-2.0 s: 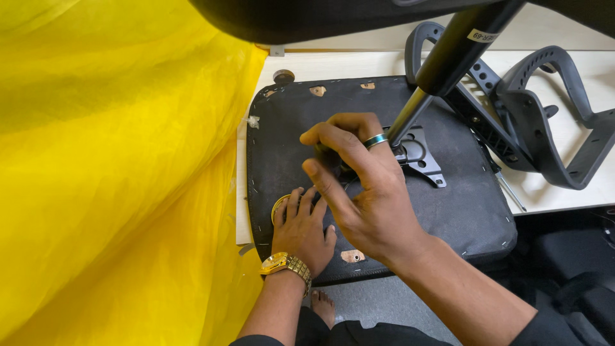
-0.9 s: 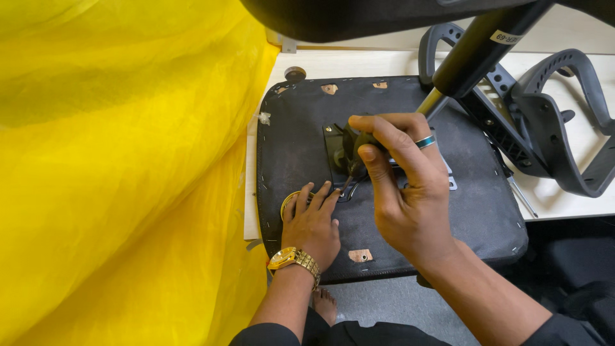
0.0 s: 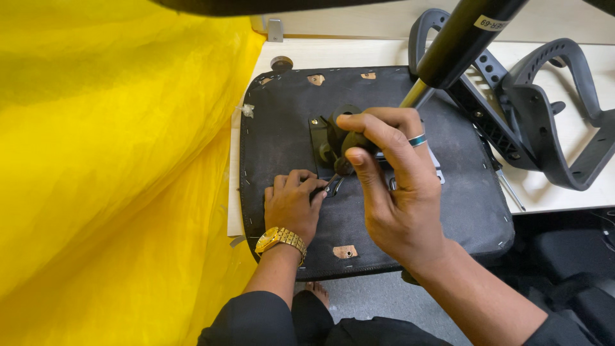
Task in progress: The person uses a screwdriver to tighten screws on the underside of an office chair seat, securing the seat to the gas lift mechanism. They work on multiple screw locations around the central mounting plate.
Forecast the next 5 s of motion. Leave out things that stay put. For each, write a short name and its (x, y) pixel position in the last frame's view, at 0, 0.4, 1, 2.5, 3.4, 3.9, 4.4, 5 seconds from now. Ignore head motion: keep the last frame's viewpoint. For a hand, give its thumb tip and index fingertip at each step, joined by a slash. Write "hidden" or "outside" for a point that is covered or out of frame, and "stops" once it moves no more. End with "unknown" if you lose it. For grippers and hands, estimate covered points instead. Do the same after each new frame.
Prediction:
dark-handled screwdriver: (350, 157) (342, 175) (340, 145) (323, 142) (354, 119) (356, 128) (369, 131) (345, 138)
right hand: (349, 152)/(349, 122) (326, 190)/(335, 160) (323, 149)/(333, 116) (325, 157)/(308, 109) (356, 125)/(355, 86) (354, 126)/(360, 83) (369, 125)/(372, 82) (344, 133)/(333, 98)

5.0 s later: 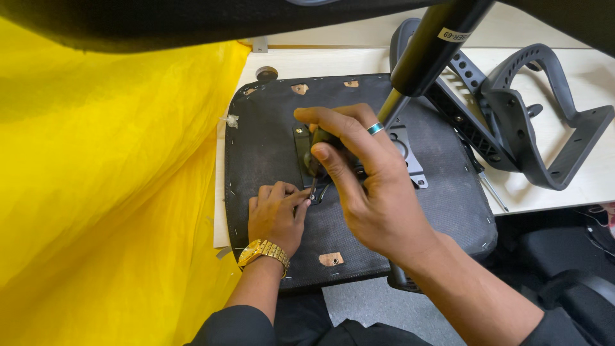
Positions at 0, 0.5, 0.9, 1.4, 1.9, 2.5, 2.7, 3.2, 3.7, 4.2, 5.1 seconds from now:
dark-handled screwdriver: (320, 154) (318, 157) (321, 150) (321, 150) (328, 148) (348, 140) (342, 139) (338, 135) (341, 141) (319, 152) (327, 155)
left hand: (309, 201)/(311, 192) (310, 202)/(307, 195) (309, 202)/(308, 195) (308, 202)/(308, 196) (309, 199)/(309, 192) (309, 202)/(307, 189) (309, 203)/(306, 197) (310, 202)/(302, 202) (305, 202)/(305, 195) (307, 203)/(302, 199) (310, 203)/(308, 192)
right hand: (318, 149)/(305, 115) (321, 152)/(306, 130) (323, 152)/(312, 125) (321, 154)/(307, 123) (328, 139)/(323, 119) (341, 138)/(348, 108) (347, 134)/(342, 98) (350, 127)/(336, 101) (345, 137)/(339, 104) (306, 164)/(304, 126) (311, 160)/(313, 131)

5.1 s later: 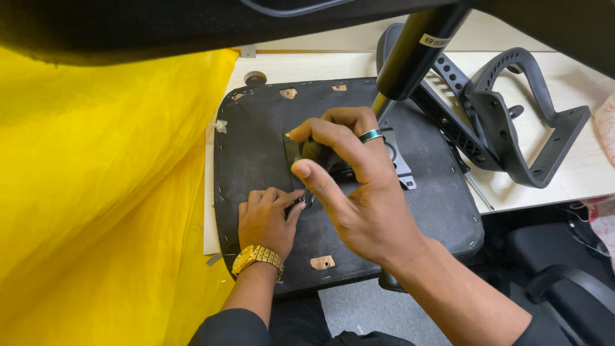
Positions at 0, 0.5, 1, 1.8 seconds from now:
dark-handled screwdriver: (313, 159) (315, 157) (324, 150) (344, 144)
right hand: (298, 165)/(298, 135) (298, 167)/(296, 131) (321, 147)/(316, 116) (352, 131)/(352, 98)

